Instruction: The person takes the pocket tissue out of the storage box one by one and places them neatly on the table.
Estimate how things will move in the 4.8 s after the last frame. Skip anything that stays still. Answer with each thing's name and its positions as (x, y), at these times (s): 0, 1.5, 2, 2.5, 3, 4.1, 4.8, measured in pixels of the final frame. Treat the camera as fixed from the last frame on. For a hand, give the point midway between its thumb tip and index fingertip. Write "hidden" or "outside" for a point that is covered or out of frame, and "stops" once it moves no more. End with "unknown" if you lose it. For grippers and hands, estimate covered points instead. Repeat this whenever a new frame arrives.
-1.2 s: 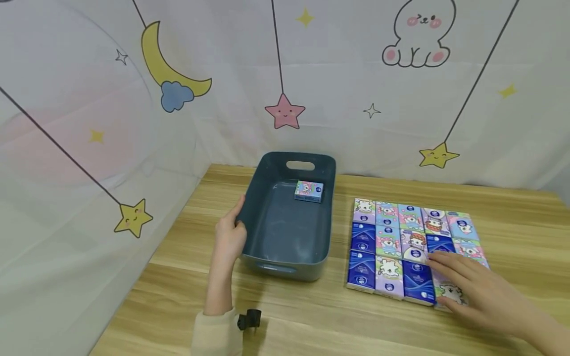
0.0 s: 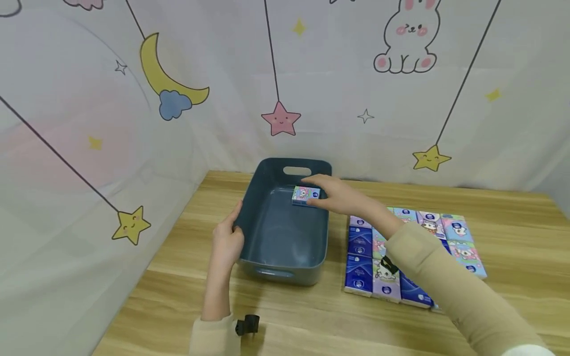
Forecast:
pastel pink and blue cartoon tissue pack: (305, 196) (301, 199) (288, 205) (305, 201) (358, 224) (475, 298) hidden
right hand: (300, 192) (305, 202) (290, 203) (305, 201) (358, 218) (469, 281) unknown

